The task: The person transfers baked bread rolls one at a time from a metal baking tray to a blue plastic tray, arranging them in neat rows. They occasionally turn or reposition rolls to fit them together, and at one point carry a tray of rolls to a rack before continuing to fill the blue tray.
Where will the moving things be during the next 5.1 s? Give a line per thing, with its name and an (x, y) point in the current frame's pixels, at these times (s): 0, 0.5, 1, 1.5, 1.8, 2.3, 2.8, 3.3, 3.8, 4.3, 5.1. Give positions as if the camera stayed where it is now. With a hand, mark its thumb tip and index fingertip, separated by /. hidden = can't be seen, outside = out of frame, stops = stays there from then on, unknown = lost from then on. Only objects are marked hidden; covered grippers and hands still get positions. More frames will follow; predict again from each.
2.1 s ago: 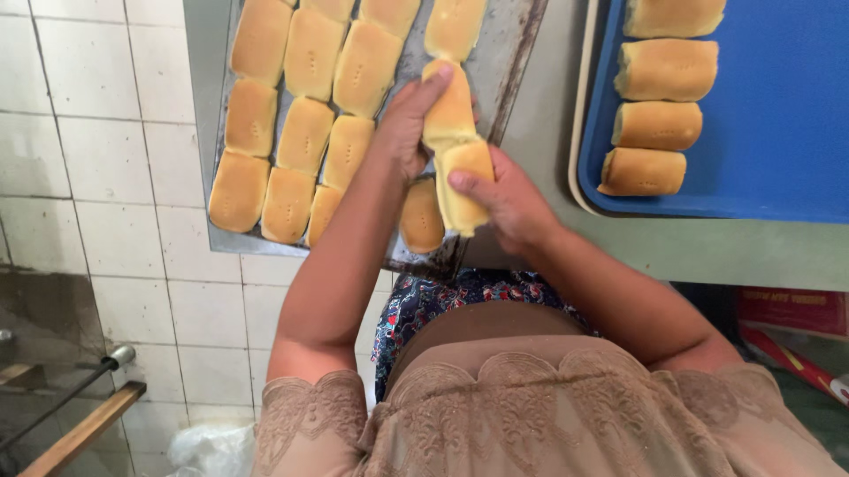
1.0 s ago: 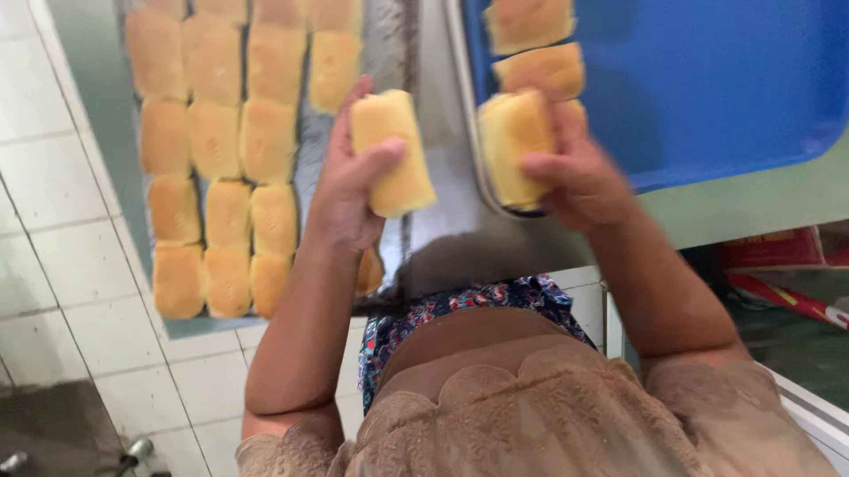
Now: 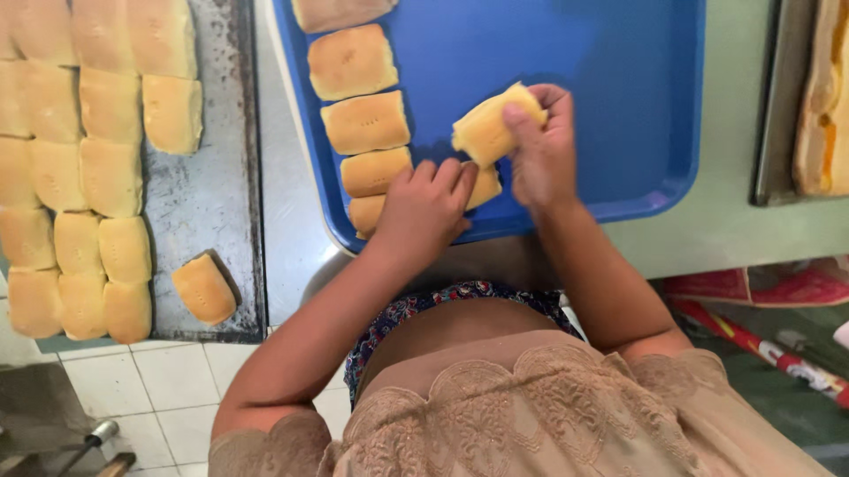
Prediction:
large golden bread roll: (342, 9) (342, 9) (342, 9) (342, 9) (342, 9) (342, 9) (342, 9) (342, 9) (342, 9) (342, 9) outside
golden bread roll: (471, 187) (462, 195) (447, 210) stops
golden bread roll: (499, 125) (482, 138) (453, 147) (439, 165) stops
browned bread roll: (204, 289) (204, 289) (204, 289) (210, 272) (199, 267) (291, 223) (560, 150) (511, 109) (473, 121) (431, 117) (421, 132)
left hand: (460, 220)/(467, 170) (456, 212)/(468, 179) (438, 234)/(441, 199) (263, 270)/(192, 240) (254, 266)/(170, 229) (234, 130)/(194, 88) (367, 169)/(348, 131) (378, 181)/(350, 137) (396, 174)/(370, 115) (442, 201)/(435, 161) (378, 15)/outside
right hand: (516, 104)/(534, 85) (499, 141)/(521, 86) (474, 170)/(468, 114) (261, 248)/(241, 211) (232, 244)/(231, 206) (334, 228)/(342, 172) (575, 156)/(604, 122) (528, 119)/(546, 79) (489, 127)/(506, 86) (459, 123)/(467, 83) (432, 142)/(421, 88)

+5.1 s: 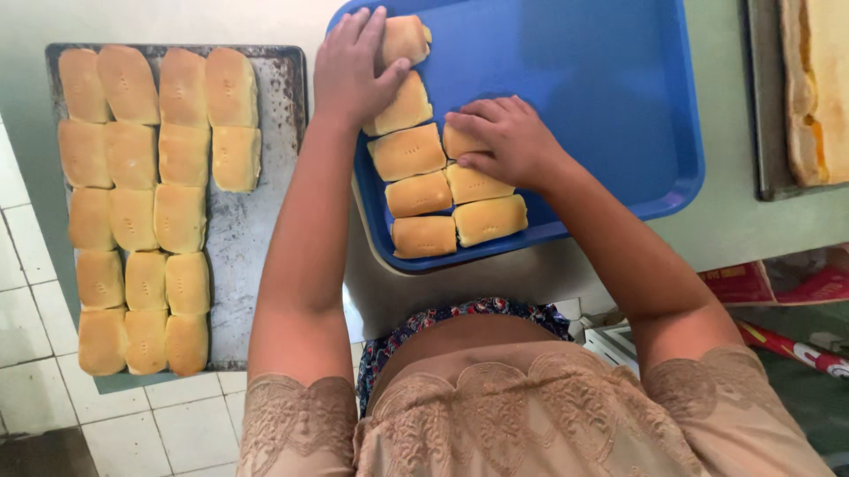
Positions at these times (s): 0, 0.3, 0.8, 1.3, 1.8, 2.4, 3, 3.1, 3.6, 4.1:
large golden bread roll: (395, 42) (395, 41) (402, 31) (385, 16) (378, 57) (378, 67) (371, 63) stops
golden bread roll: (397, 105) (397, 105) (397, 105) (403, 110) (452, 88) (418, 46) stops
golden bread roll: (480, 182) (480, 182) (480, 182) (480, 182) (480, 182) (480, 182) (480, 182) (480, 182) (478, 179) (465, 146)
browned bread roll: (474, 138) (482, 114) (517, 71) (517, 71) (517, 71) (517, 71) (482, 31) (468, 28) (468, 39) (468, 39)
left hand: (404, 62)/(379, 3) (408, 69)/(382, 10) (412, 58)/(387, 5) (406, 37)/(363, 12) (385, 39)/(341, 3) (388, 55)/(349, 17) (442, 184)/(437, 132) (441, 154)/(423, 110) (427, 153)/(394, 106) (420, 172)/(389, 122)
right hand: (462, 163)/(449, 117) (467, 151)/(462, 104) (433, 128)/(426, 86) (409, 134)/(417, 86) (462, 118)/(461, 62) (415, 51)/(442, 9) (471, 54)/(497, 9) (457, 37)/(483, 7) (484, 208)/(473, 152) (485, 168)/(455, 142)

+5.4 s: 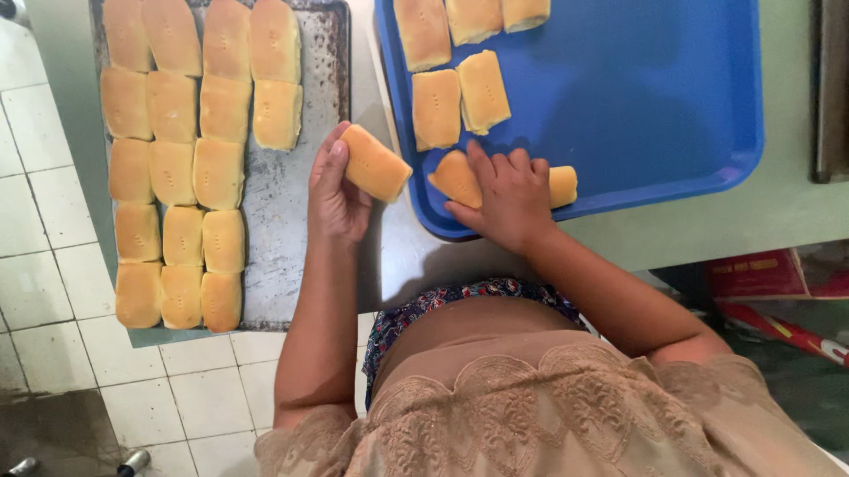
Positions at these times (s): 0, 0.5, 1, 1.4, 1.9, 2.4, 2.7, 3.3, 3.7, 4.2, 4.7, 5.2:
small golden bread roll: (373, 163) (445, 183) (491, 176) (488, 182) (496, 170) stops
golden bread roll: (547, 188) (524, 193) (560, 151) (524, 170) (539, 155) stops
golden bread roll: (275, 40) (275, 40) (275, 40) (275, 40) (275, 40) (285, 13) (310, 42) (330, 43) (383, 49) (744, 1) (590, 148) (587, 148)
golden bread roll: (277, 114) (277, 114) (277, 114) (277, 114) (277, 114) (301, 86) (309, 103) (328, 128) (366, 139) (535, 170) (522, 142) (556, 65)
left hand: (339, 146)/(343, 129) (428, 159)/(430, 143) (503, 184)/(495, 139) (499, 220)/(488, 156) (374, 158)/(353, 131) (319, 93)/(305, 78) (319, 77)/(342, 78) (354, 111)/(367, 89) (401, 115)/(395, 90) (520, 152)/(519, 131) (505, 129)/(494, 110) (493, 57)/(515, 45)
right hand: (451, 208)/(470, 145) (502, 181)/(506, 133) (541, 171)/(573, 114) (522, 175)/(538, 130) (389, 127)/(376, 112) (309, 63)/(302, 63) (340, 106)/(333, 89) (336, 29)/(327, 13) (421, 13)/(384, 23) (728, 3)/outside (566, 151)/(572, 105) (543, 53)/(528, 17)

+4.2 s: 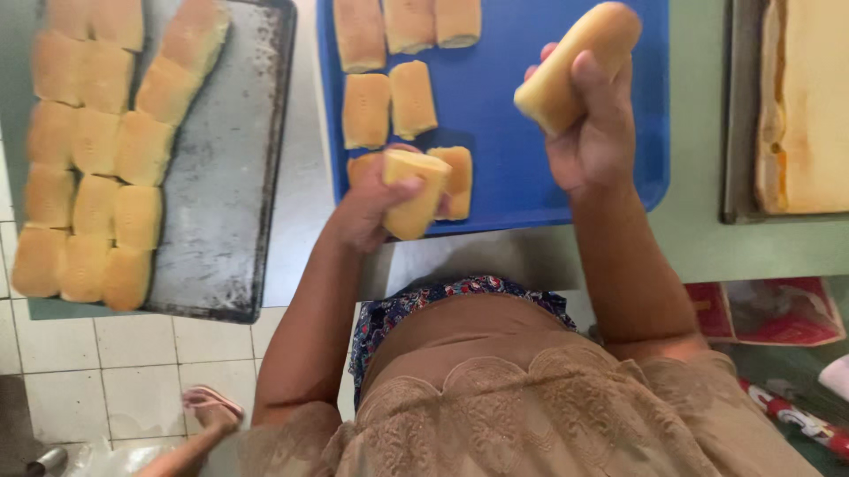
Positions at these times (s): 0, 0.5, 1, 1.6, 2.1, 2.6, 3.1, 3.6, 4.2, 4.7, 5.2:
golden bread roll: (580, 66) (494, 181) (486, 181) stops
golden bread roll: (413, 192) (421, 168) (460, 103) (463, 105) (448, 100) stops
golden bread roll: (196, 32) (196, 32) (196, 32) (196, 32) (196, 32) (190, 26) (164, 13) (160, 35) outside (496, 15) outside
golden bread roll: (166, 89) (166, 89) (166, 89) (166, 89) (166, 89) (178, 94) (147, 88) (177, 112) (186, 66) (216, 65) (456, 46)
golden bread roll: (143, 147) (143, 147) (143, 147) (143, 147) (143, 147) (162, 151) (181, 155) (201, 159) (224, 143) (266, 153) (457, 137)
left hand: (416, 176)/(426, 157) (419, 155)/(416, 138) (416, 90)/(441, 82) (427, 122)/(424, 104) (231, 152)/(191, 124) (238, 135)/(151, 90) (220, 124)/(171, 86) (231, 141)/(228, 102) (232, 95)/(209, 65) (220, 89)/(232, 75) (463, 76)/(453, 42)
right hand: (588, 67)/(590, 36) (484, 183)/(496, 142) (460, 91)/(455, 59) (468, 97)/(483, 52) (316, 73)/(321, 44) (199, 14)/outside outside outside/(180, 0) outside outside (475, 43)/(474, 15)

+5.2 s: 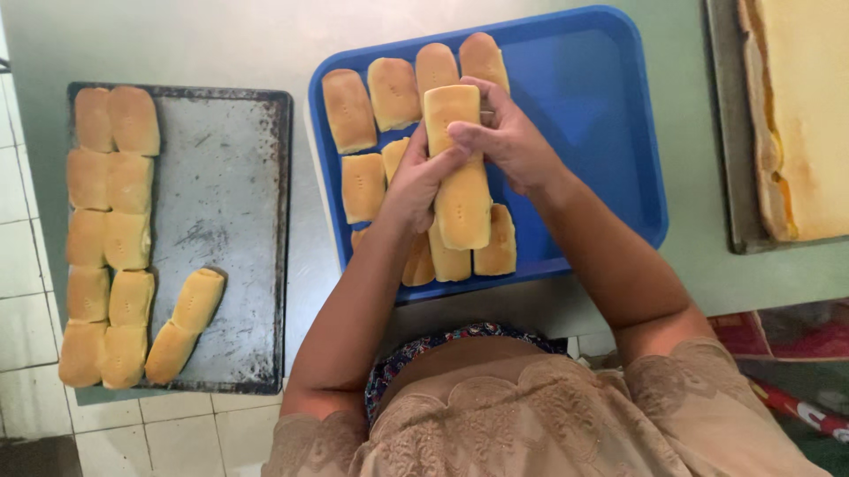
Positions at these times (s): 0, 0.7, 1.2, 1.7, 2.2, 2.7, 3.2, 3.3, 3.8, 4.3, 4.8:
golden bread roll: (452, 122) (527, 75) (528, 62) (523, 67) stops
golden bread roll: (463, 205) (461, 205) (441, 178) (507, 119) (574, 60) (562, 61) stops
golden bread roll: (198, 299) (198, 299) (198, 299) (198, 299) (198, 299) (198, 299) (214, 305) (222, 310) (255, 271) (507, 166) (597, 54)
golden bread roll: (170, 352) (170, 352) (170, 352) (170, 352) (170, 352) (170, 352) (200, 334) (201, 335) (225, 320) (375, 242) (484, 160)
left hand: (462, 145)/(450, 108) (467, 209)/(475, 164) (432, 166)/(431, 150) (485, 108)/(489, 88) (391, 169)/(385, 142) (303, 226)/(285, 203) (246, 327)/(197, 295) (249, 328)/(208, 296) (271, 303)/(237, 276) (406, 238)/(392, 201) (485, 148)/(468, 121)
right hand: (471, 111)/(467, 81) (562, 59)/(537, 45) (523, 51)/(535, 31) (516, 105)/(517, 75) (568, 44)/(596, 14) (446, 147)/(432, 124) (256, 309)/(208, 280) (262, 310)/(230, 284) (286, 247)/(274, 224) (555, 136)/(523, 127) (585, 41)/(624, 4)

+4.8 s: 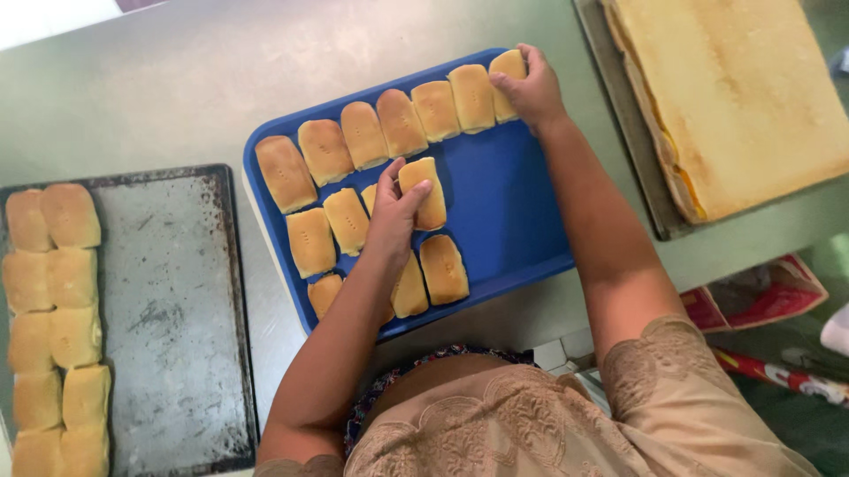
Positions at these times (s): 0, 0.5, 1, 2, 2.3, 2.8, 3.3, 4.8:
golden bread roll: (422, 193) (436, 187) (439, 184) hidden hidden hidden hidden (448, 184)
golden bread roll: (86, 396) (86, 396) (86, 396) (86, 396) (86, 396) (86, 394) (167, 367) (405, 242)
golden bread roll: (84, 453) (84, 453) (84, 453) (97, 444) (102, 460) (81, 468) (188, 423) (478, 172)
browned bread roll: (37, 456) (37, 456) (37, 456) (37, 456) (56, 464) (74, 454) (139, 453) (149, 444)
browned bread roll: (36, 400) (36, 400) (36, 400) (36, 400) (36, 400) (72, 390) (118, 394) (119, 393)
left hand: (424, 182)/(406, 160) (419, 170)/(411, 152) (380, 194)/(377, 172) (179, 407)/(127, 404) (125, 431)/(113, 410) (87, 417)/(102, 409) (196, 397)/(150, 392) (395, 239)/(400, 218)
right hand: (497, 73)/(524, 38) (446, 171)/(449, 138) (431, 182)/(448, 143) (178, 392)/(181, 377) (172, 397)/(177, 383) (118, 407)/(122, 389) (231, 372)/(227, 355) (474, 154)/(485, 123)

